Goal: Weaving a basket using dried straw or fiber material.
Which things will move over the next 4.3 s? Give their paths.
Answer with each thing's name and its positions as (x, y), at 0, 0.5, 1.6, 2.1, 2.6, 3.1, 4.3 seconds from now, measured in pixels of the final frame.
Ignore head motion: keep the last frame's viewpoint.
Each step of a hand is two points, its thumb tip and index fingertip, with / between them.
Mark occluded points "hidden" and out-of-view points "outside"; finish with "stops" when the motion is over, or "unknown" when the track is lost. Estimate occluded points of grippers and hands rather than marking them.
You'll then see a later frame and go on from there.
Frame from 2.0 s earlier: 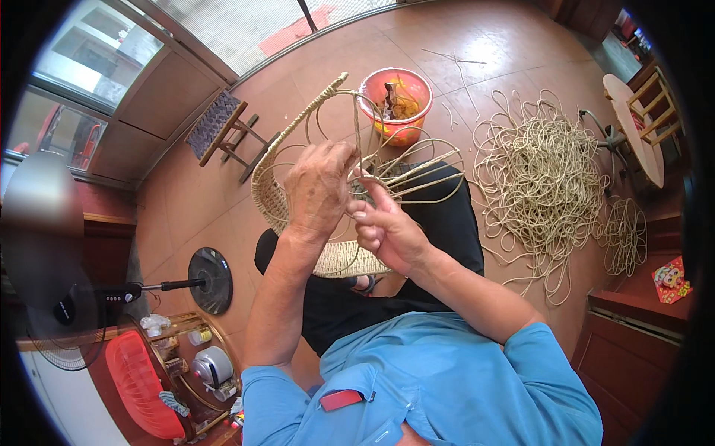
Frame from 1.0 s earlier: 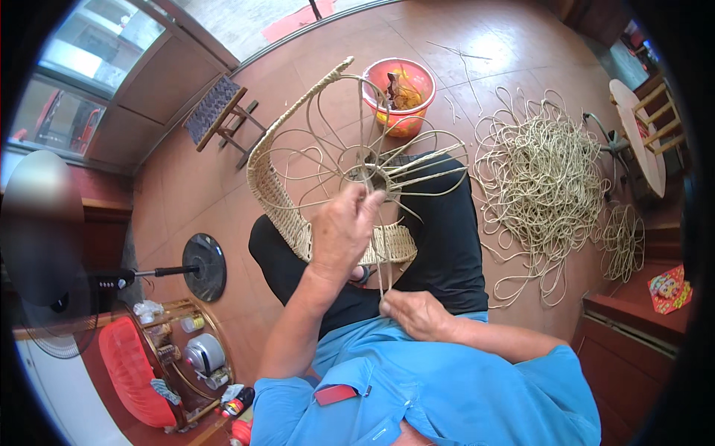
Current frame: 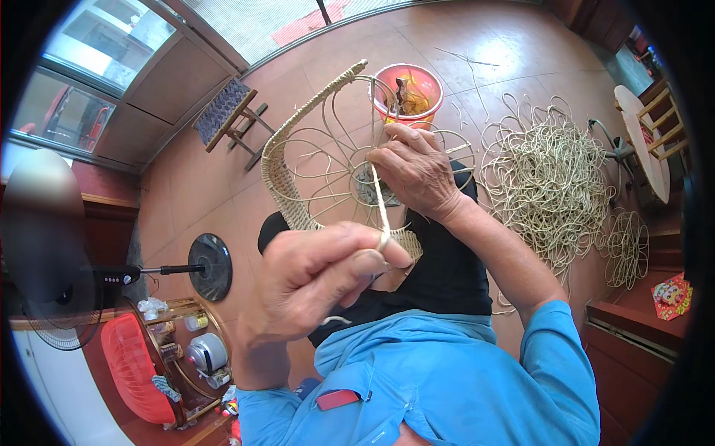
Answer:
short straw cord: (382, 212) (280, 148) (352, 201) (295, 166) (376, 182) (298, 209) (348, 199)
left hand: (380, 254)/(395, 255) (237, 197)/(297, 217) (330, 210)/(343, 237) (279, 195)/(316, 222) (377, 189)/(383, 177) (226, 248)/(267, 268) (340, 214)/(353, 232)

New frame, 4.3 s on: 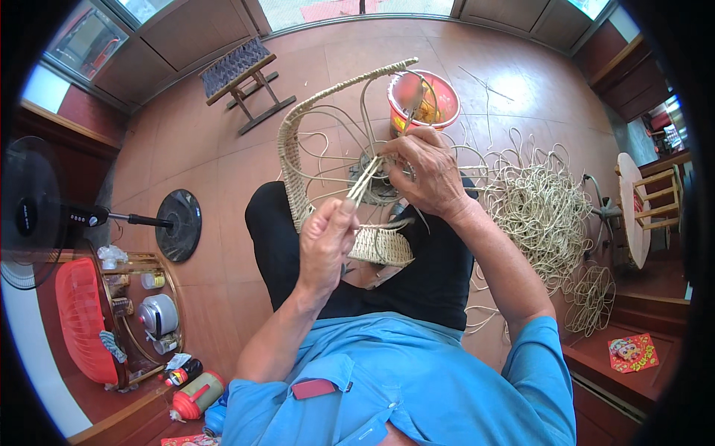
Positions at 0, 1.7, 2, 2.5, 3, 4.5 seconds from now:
short straw cord: (360, 185) (396, 92) (394, 97) (391, 91) stops
left hand: (349, 198)/(355, 219) (401, 69)/(389, 61) (402, 65)/(388, 59) (394, 65)/(383, 60) (396, 66)/(383, 59) (424, 60)/(413, 52)
right hand: (394, 163)/(391, 152) (380, 161)/(393, 158) (404, 145)/(409, 139) (402, 78)/(404, 77) (399, 77)/(403, 79) (402, 78)/(404, 73)

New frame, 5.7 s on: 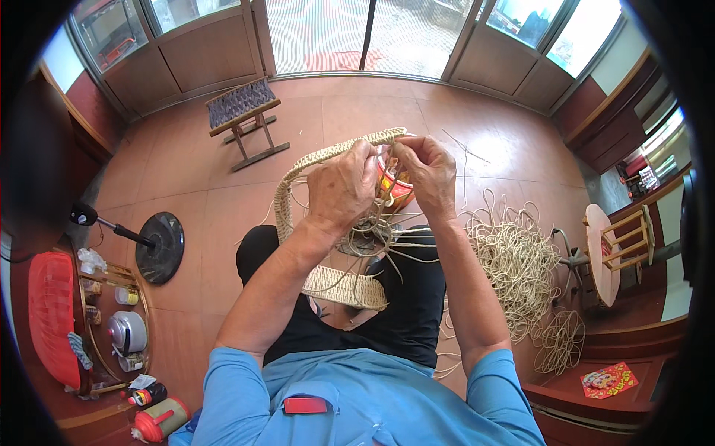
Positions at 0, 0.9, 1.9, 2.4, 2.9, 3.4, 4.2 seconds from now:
short straw cord: (380, 156) (381, 164) (364, 191) (356, 214) (351, 231) (349, 303) (356, 233)
left hand: (375, 160)/(370, 156) (375, 177)/(368, 174) (364, 180)/(363, 177) (361, 188)/(356, 185) (365, 190)/(358, 187) (364, 242)/(356, 247) (358, 243)/(349, 242)
right hand: (400, 146)/(397, 144) (395, 147)/(398, 146) (356, 253)/(360, 226) (361, 239)/(360, 209) (352, 241)/(349, 247) (347, 333)/(351, 333) (405, 152)/(402, 151)

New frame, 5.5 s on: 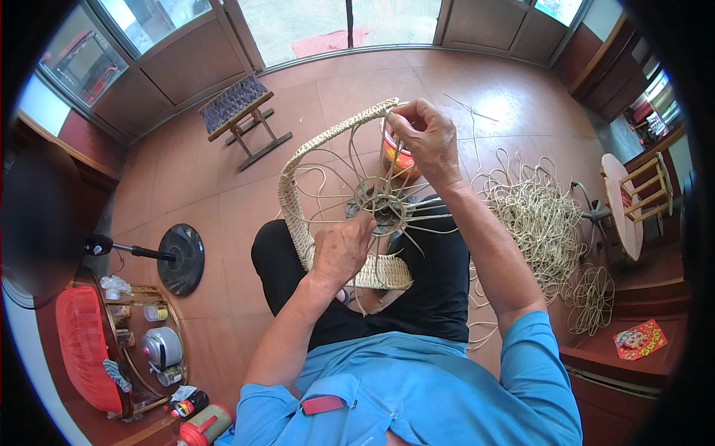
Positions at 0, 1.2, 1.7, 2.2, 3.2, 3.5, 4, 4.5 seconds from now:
short straw cord: (374, 212) (371, 180) (352, 170) (378, 194) (367, 171) (377, 195) (367, 206) (360, 163)
left hand: (373, 224)/(365, 226) (371, 185)/(377, 208) (346, 178)/(365, 194) (391, 212)/(378, 191) (361, 178)/(380, 194) (385, 215)/(377, 197) (366, 206)/(376, 227) (355, 165)/(370, 186)
right hand: (392, 115)/(392, 116) (384, 189)/(385, 183) (383, 193)/(380, 186) (392, 192)/(380, 182) (384, 186)/(385, 181) (387, 192)/(380, 184) (386, 196)/(382, 186) (378, 187)/(383, 182)

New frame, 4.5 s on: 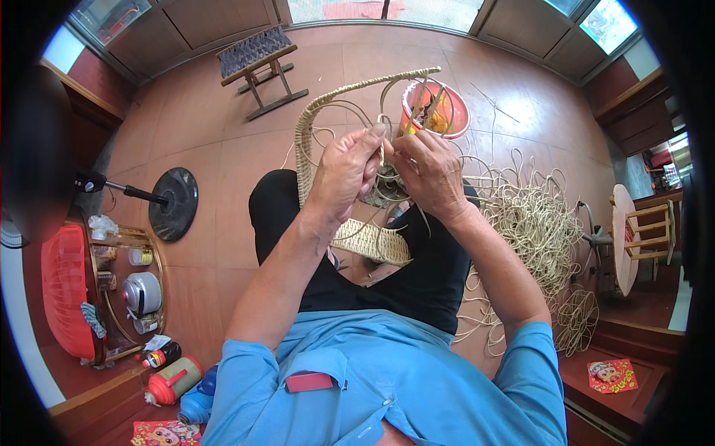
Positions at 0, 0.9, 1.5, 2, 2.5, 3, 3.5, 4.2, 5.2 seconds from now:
partly woven wire-frame basket: (382, 169) (373, 167) (378, 169) (377, 167) (376, 168) (377, 163) (373, 162) (373, 158) (371, 152)
short straw cord: (382, 125) (381, 172) (332, 120) (330, 135) (364, 145) (379, 161) (367, 159) (369, 162) hidden
left hand: (377, 125)/(388, 151) (377, 172)/(382, 200) (369, 137)/(361, 127) (369, 148)/(363, 148) (374, 161)/(367, 156) (380, 173)/(370, 173) (369, 156)/(365, 154) (377, 177)/(371, 172) (368, 174)/(359, 181)
right hand: (395, 155)/(401, 151) (402, 167)/(398, 155) (389, 156)/(397, 155) (390, 156)/(397, 153) (393, 157)/(395, 153) (396, 162)/(393, 154) (386, 165)/(392, 156) (382, 162)/(394, 158) (370, 164)/(380, 157)

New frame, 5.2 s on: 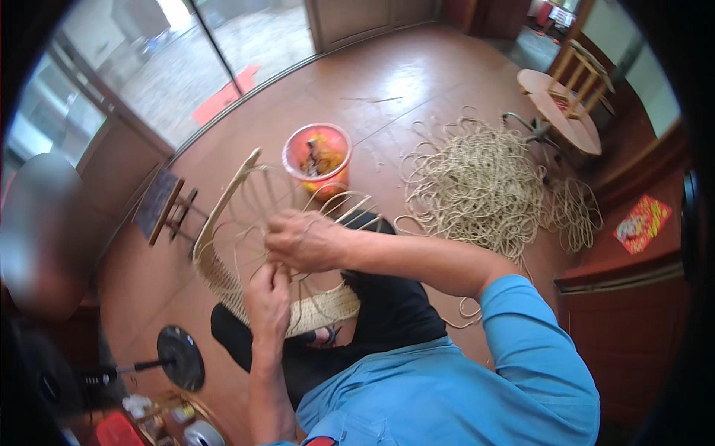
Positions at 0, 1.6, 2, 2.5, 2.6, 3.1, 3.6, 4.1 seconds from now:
partly woven wire-frame basket: (279, 240) (294, 275) (285, 273) stops
long straw cord: hidden hidden hidden (436, 248) (436, 248) (440, 240) (446, 233) (439, 257)
left hand: (282, 265)/(283, 271) (262, 302)/(260, 314) (199, 305)/(211, 314) (187, 312)/(204, 320) (186, 313)/(202, 321) (184, 317)/(200, 327) (186, 311)/(200, 320) (380, 293)/(386, 295)
right hand: (278, 256)/(282, 245) (409, 217)/(406, 207) (459, 278)/(461, 272) (433, 260)/(439, 247) (436, 258)/(442, 244) (433, 246)/(444, 232) (444, 239)/(446, 237) (389, 318)/(386, 310)

